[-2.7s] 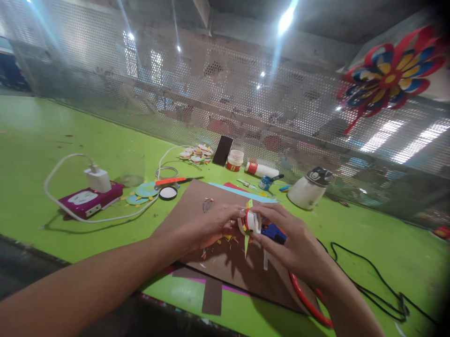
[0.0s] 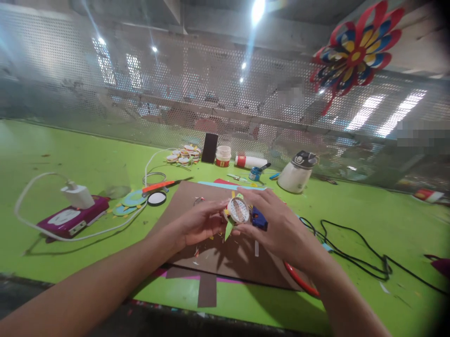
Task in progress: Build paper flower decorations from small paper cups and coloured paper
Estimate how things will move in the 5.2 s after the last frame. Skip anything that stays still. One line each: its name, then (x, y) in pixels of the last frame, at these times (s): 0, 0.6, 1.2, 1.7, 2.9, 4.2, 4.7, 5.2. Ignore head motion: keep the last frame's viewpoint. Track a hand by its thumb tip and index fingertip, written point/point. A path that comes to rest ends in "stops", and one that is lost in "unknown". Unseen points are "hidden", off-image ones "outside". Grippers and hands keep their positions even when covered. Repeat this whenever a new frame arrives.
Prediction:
small paper cup decoration with green and yellow paper pieces: (238, 211) (234, 205) (235, 207) (240, 207) (245, 209) (250, 210) (249, 210) (246, 208)
left hand: (230, 204)/(238, 206) (227, 200)/(240, 200) (229, 196)/(241, 200) (235, 206)/(242, 202) (240, 212)/(248, 201) (241, 221)/(249, 203) (240, 217)/(243, 203) (238, 216)/(244, 206)
right hand: (242, 221)/(238, 191) (243, 200)/(241, 215) (243, 202)/(242, 210) (249, 207)/(247, 207) (256, 212)/(250, 202) (264, 223)/(256, 203) (261, 222)/(255, 207) (259, 222)/(255, 206)

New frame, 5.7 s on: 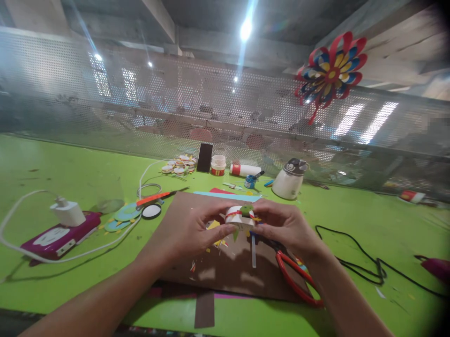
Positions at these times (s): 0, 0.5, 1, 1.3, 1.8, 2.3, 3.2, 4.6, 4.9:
small paper cup decoration with green and yellow paper pieces: (240, 217) (239, 218) (236, 215) (235, 210) (218, 205) (216, 210) (236, 239) (239, 266) (231, 258)
left hand: (234, 228)/(238, 207) (232, 227)/(240, 209) (232, 216)/(237, 202) (230, 213)/(233, 205) (218, 198)/(224, 197) (220, 203)/(221, 200) (234, 202)/(244, 224) (229, 286)/(236, 248) (224, 284)/(221, 237)
right hand: (253, 230)/(247, 216) (252, 232)/(250, 218) (250, 229)/(244, 210) (246, 223)/(244, 208) (240, 219)/(235, 212) (265, 233)/(260, 232) (247, 233)/(235, 216) (257, 255)/(236, 239) (267, 232)/(241, 239)

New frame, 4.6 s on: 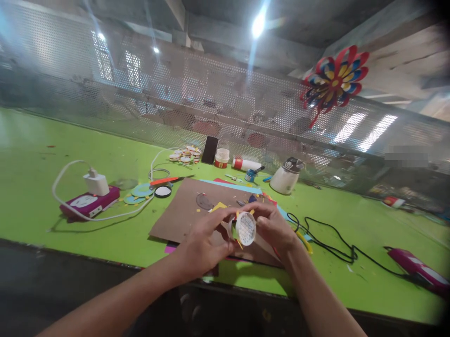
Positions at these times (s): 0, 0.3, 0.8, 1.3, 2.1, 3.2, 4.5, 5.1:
small paper cup decoration with green and yellow paper pieces: (244, 228) (238, 223) (241, 218) (236, 224) (233, 219) (244, 204) (250, 205) (240, 204)
left hand: (235, 242)/(243, 214) (232, 239)/(231, 208) (234, 233)/(233, 206) (239, 223)/(230, 218) (235, 221)/(227, 215) (244, 218)/(238, 193) (250, 213)/(254, 191) (237, 211)/(244, 195)
right hand: (259, 220)/(242, 212) (267, 205)/(246, 211) (252, 217)/(243, 202) (242, 218)/(234, 203) (243, 230)/(236, 198) (246, 217)/(250, 198) (248, 218)/(253, 188) (290, 223)/(285, 220)

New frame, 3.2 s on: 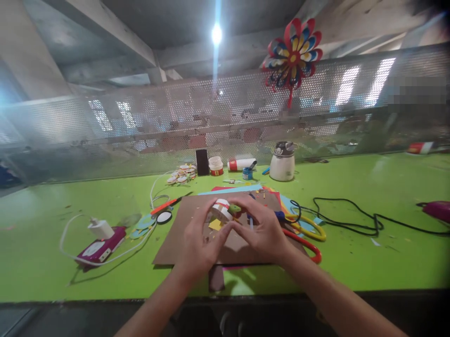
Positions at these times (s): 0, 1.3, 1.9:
left hand: (227, 225)/(218, 201) (224, 219)/(227, 196) (218, 220)/(225, 201)
right hand: (229, 223)/(226, 204) (228, 224)/(221, 194) (285, 213)/(283, 212)

